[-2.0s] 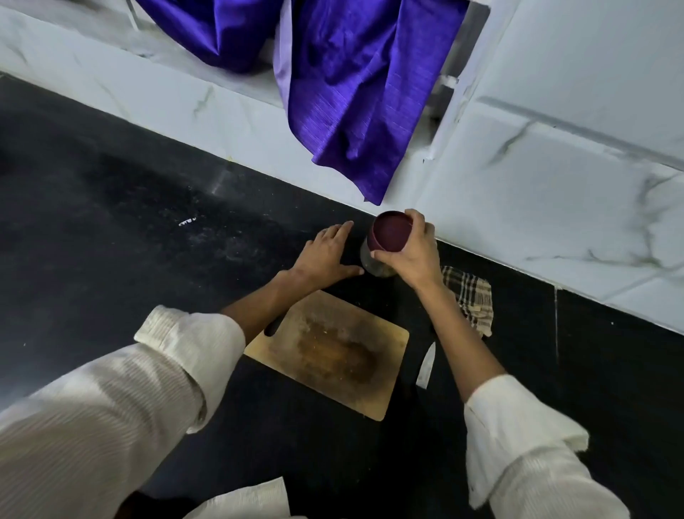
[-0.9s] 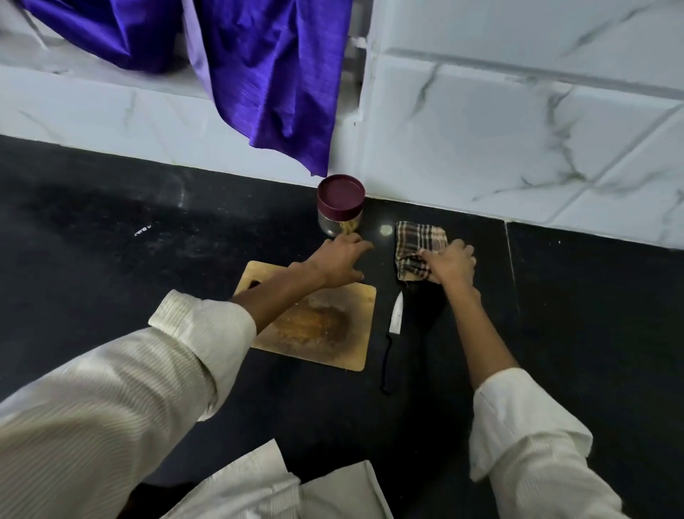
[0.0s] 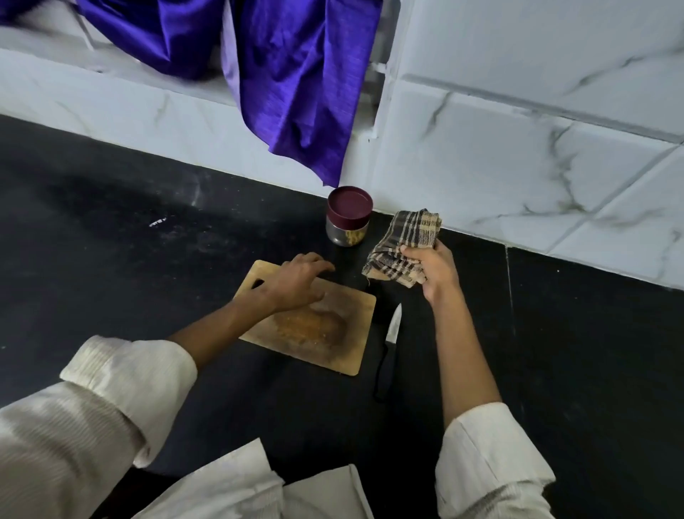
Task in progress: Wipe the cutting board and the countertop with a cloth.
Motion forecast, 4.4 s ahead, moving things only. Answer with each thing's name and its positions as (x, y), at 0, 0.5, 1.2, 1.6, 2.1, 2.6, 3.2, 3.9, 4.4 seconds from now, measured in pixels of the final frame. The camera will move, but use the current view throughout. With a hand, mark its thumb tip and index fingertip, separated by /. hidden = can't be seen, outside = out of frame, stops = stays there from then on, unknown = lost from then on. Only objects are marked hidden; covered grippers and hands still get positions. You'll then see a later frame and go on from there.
plaid cloth: (403, 247) (335, 301) (250, 314) (264, 283) (313, 358) (303, 325) (294, 264) (289, 243) (285, 313)
wooden cutting board: (308, 320) (301, 317) (303, 314) (308, 315) (307, 316) (308, 313) (302, 303) (260, 265) (245, 267)
left hand: (323, 290)/(334, 264) (240, 307)/(238, 297) (227, 301)/(232, 297) (242, 296)/(228, 293) (242, 297)/(228, 290) (245, 296)/(228, 288) (237, 273)/(234, 258) (183, 247)/(182, 235) (168, 265)/(163, 257)
right hand: (399, 255)/(405, 238) (325, 303)/(327, 288) (269, 308)/(258, 314) (293, 276)/(273, 275) (338, 340)/(322, 347) (325, 318)/(313, 325) (328, 261)/(304, 250) (325, 251)/(298, 231) (322, 311)/(294, 299)

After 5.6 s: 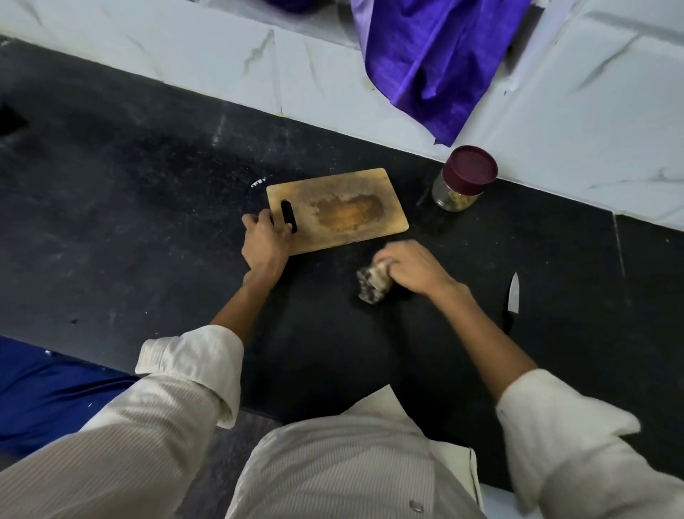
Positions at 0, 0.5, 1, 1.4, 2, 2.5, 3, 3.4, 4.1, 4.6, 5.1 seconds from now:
plaid cloth: (375, 281) (430, 310) (423, 255) (477, 218) (447, 315) (445, 394) (448, 366) (497, 431) (407, 327) (383, 379) (531, 437)
left hand: (288, 223)/(271, 218) (385, 280)/(389, 258) (402, 284)/(393, 248) (404, 280)/(400, 249) (399, 291)/(399, 267) (397, 332)/(395, 304) (391, 359)/(405, 328) (440, 398)/(457, 367) (361, 347)/(370, 324) (350, 352)/(356, 330) (469, 375)/(476, 368)
right hand: (399, 265)/(375, 268) (448, 298)/(431, 305) (449, 251)/(430, 250) (498, 218)/(483, 216) (476, 314)/(462, 321) (470, 387)/(451, 392) (486, 368)/(459, 363) (519, 435)/(502, 433) (442, 318)/(414, 315) (396, 381)/(380, 392) (558, 458)/(534, 460)

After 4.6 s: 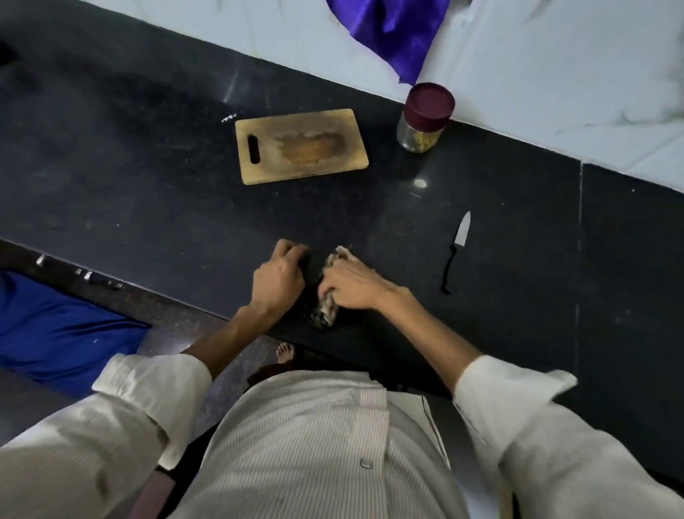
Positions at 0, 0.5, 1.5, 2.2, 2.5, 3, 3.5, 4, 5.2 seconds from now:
plaid cloth: (328, 295) (458, 353) (473, 173) (500, 157) (497, 167) (503, 167) stops
wooden cutting board: (301, 146) (301, 146) (301, 146) (301, 146) (301, 146) (301, 146) (303, 145) (304, 147) (389, 203)
left hand: (295, 265)/(304, 248) (402, 292)/(412, 289) (387, 197)/(396, 180) (466, 175)/(467, 146) (465, 180)/(467, 150) (381, 199)/(378, 174) (246, 174)/(228, 151) (254, 160)/(247, 160) (327, 193)/(334, 188)
right hand: (333, 291)/(320, 303) (473, 365)/(454, 369) (495, 166)/(478, 160) (516, 150)/(515, 142) (523, 154)/(532, 157) (422, 168)/(436, 156) (365, 164)/(365, 161) (360, 151)/(368, 146) (444, 246)/(442, 243)

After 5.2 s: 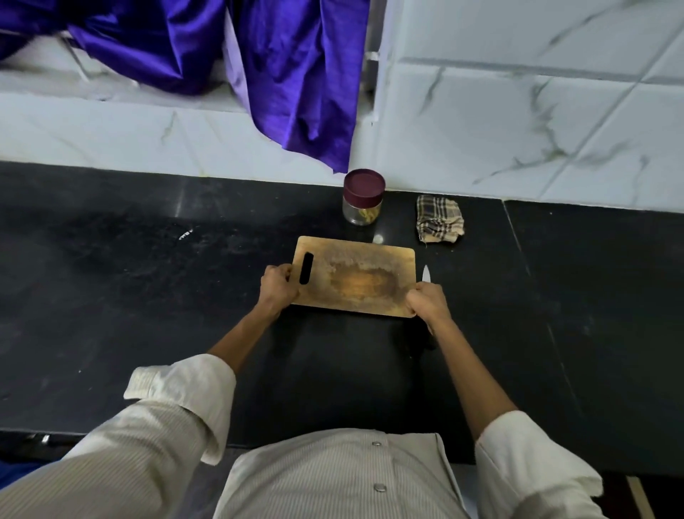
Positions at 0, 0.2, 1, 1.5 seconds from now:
small black-handled knife: (426, 281) (426, 281) (423, 279) (394, 267)
left hand: (293, 283)/(299, 276) (292, 282)/(300, 276) (346, 297)/(347, 267) (332, 295)/(337, 266)
right hand: (413, 304)/(411, 302) (409, 297)/(409, 296) (417, 294)/(424, 278) (386, 282)/(397, 263)

